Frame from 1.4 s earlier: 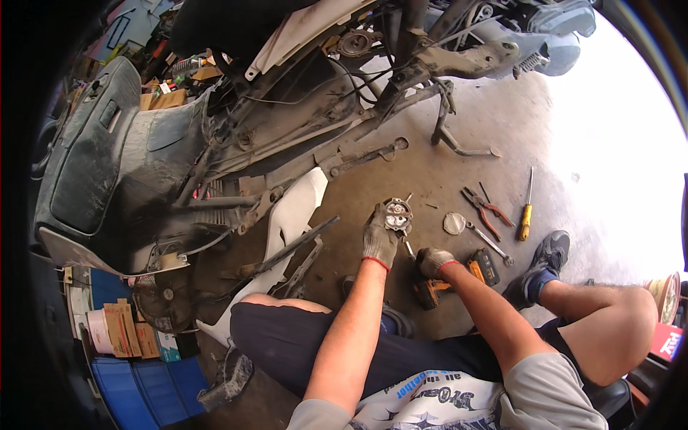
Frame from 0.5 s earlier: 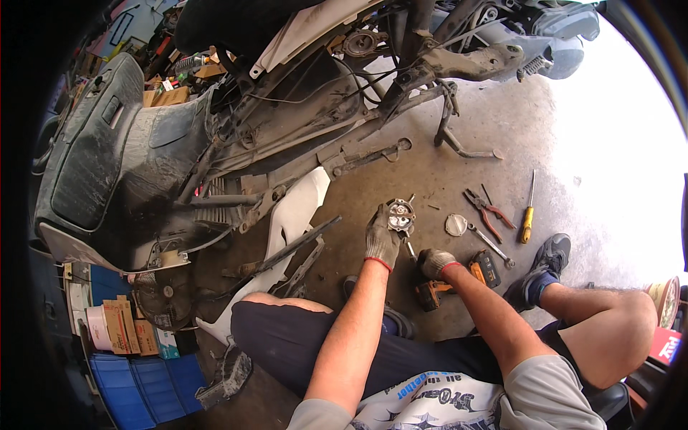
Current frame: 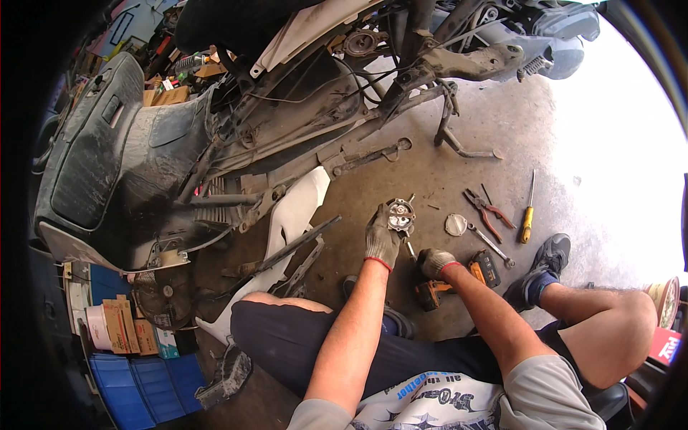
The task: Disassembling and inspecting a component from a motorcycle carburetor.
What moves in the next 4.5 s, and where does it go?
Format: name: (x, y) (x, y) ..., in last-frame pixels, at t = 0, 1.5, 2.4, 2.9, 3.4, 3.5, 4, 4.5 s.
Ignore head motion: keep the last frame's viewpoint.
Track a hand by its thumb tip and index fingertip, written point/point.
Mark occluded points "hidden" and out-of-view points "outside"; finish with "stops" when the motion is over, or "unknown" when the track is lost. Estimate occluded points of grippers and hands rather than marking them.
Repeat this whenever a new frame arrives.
right hand: (422, 263)/(421, 262) (418, 262)/(421, 262) (424, 263)/(421, 262) (423, 264)/(420, 262) (413, 212)/(410, 216) (414, 203)/(410, 207) (407, 207)/(407, 204) (407, 209)/(408, 203)

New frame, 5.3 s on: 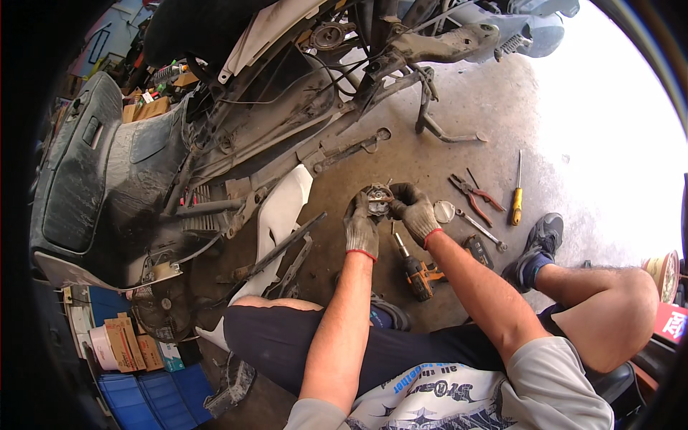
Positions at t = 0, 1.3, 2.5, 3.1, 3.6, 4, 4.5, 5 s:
round metal carburetor component: (377, 200) (381, 199) (385, 197) (387, 194) (387, 194) (386, 198) (388, 195) (398, 179)
left hand: (359, 192)/(371, 188) (364, 193)/(371, 191) (368, 193)/(375, 188) (371, 192)/(375, 184) (372, 189)/(375, 187) (377, 186)/(377, 191) (375, 188)/(380, 187) (403, 185)/(395, 166)
right hand: (392, 200)/(389, 192) (393, 198)/(390, 193) (396, 198)/(393, 190) (398, 196)/(397, 184) (396, 199)/(391, 190) (393, 202)/(387, 199) (397, 198)/(392, 191) (411, 185)/(407, 173)

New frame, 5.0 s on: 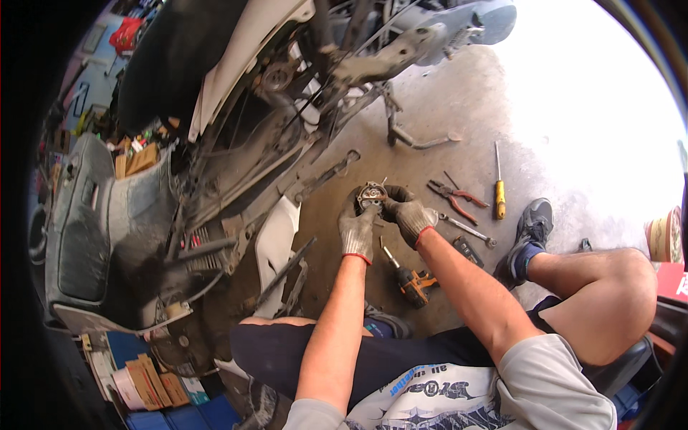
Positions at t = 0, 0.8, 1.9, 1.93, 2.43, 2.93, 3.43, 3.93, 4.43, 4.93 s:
round metal carburetor component: (372, 198) (460, 121) (407, 149) (403, 153) (373, 186) (371, 191) (365, 194) stops
left hand: (377, 204)/(367, 186) (457, 123)/(458, 107) (420, 155)/(410, 137) (417, 158)/(406, 140) (377, 193)/(363, 176) (372, 200)/(360, 182) (368, 204)/(357, 184) (360, 202)/(351, 183) stops
right hand: (386, 201)/(381, 190) (450, 132)/(443, 121) (417, 149)/(411, 140) (415, 150)/(410, 143) (398, 173)/(392, 168) (394, 176)/(386, 171) (383, 183)/(374, 179) (383, 186)/(370, 180) stops

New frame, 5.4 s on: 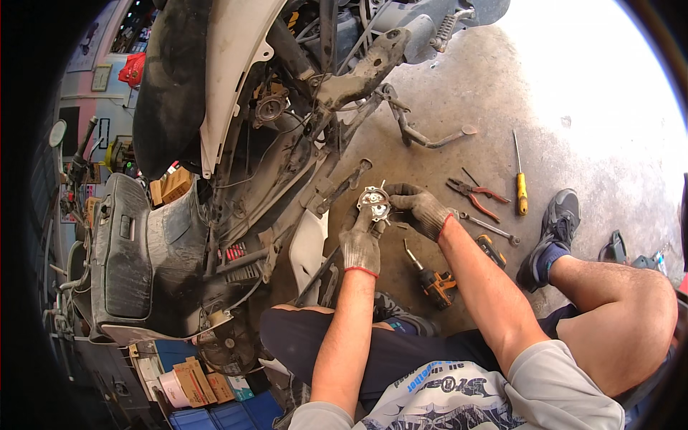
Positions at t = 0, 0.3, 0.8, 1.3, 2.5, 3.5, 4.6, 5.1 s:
right hand: (391, 197)/(382, 192) (390, 197)/(382, 193) (389, 197)/(381, 192) (390, 197)/(382, 193) (390, 196)/(383, 192) (374, 214)/(386, 199) (381, 208)/(379, 202) (384, 210)/(381, 190)

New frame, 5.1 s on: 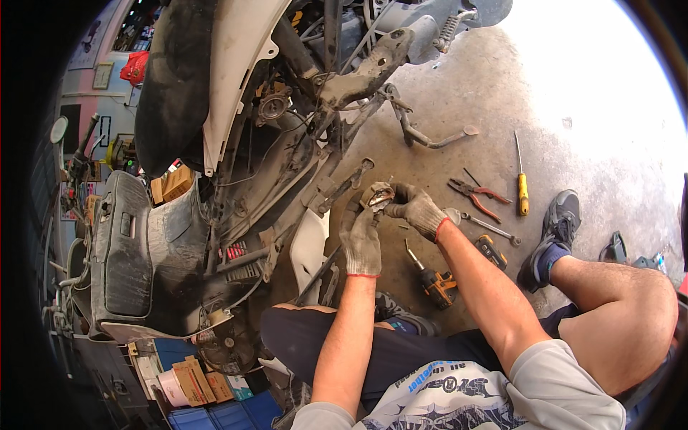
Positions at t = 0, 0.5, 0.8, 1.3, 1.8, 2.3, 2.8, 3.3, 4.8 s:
left hand: (369, 210)/(364, 190) (364, 207)/(362, 190) (363, 207)/(361, 192) (363, 206)/(361, 194) (365, 207)/(365, 196) (365, 207)/(364, 199) (365, 206)/(363, 198) (367, 206)/(365, 197) (365, 212)/(365, 205)
right hand: (386, 210)/(382, 190) (386, 211)/(382, 191) (386, 212)/(381, 197) (386, 211)/(381, 201) (386, 213)/(382, 201) (386, 213)/(383, 203) (386, 213)/(382, 203) (386, 213)/(384, 202) (430, 254)/(430, 252)

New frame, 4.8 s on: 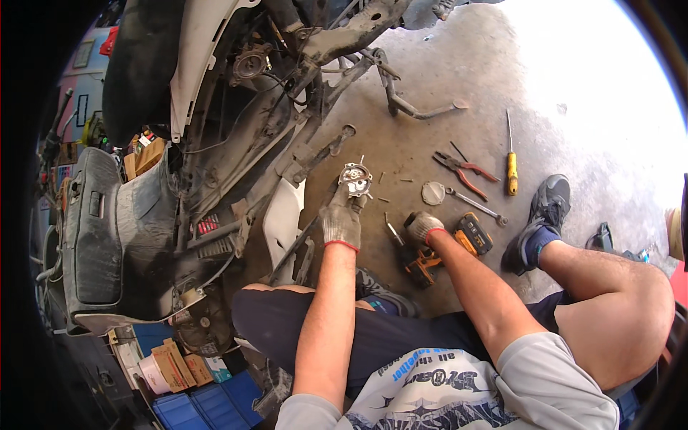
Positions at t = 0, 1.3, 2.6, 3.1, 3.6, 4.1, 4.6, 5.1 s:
left hand: (344, 182)/(344, 174) (347, 183)/(346, 174) (352, 182)/(351, 173) (352, 183)/(351, 175) (353, 182)/(351, 175) (361, 180)/(356, 177) (357, 180)/(356, 175) (354, 181)/(355, 173)
right hand: (411, 230)/(411, 227) (419, 225)/(421, 223) (416, 224)/(418, 223) (407, 219)/(408, 217) (379, 185)/(375, 182) (379, 179)/(374, 183) (381, 180)/(376, 183) (379, 178)/(374, 178)

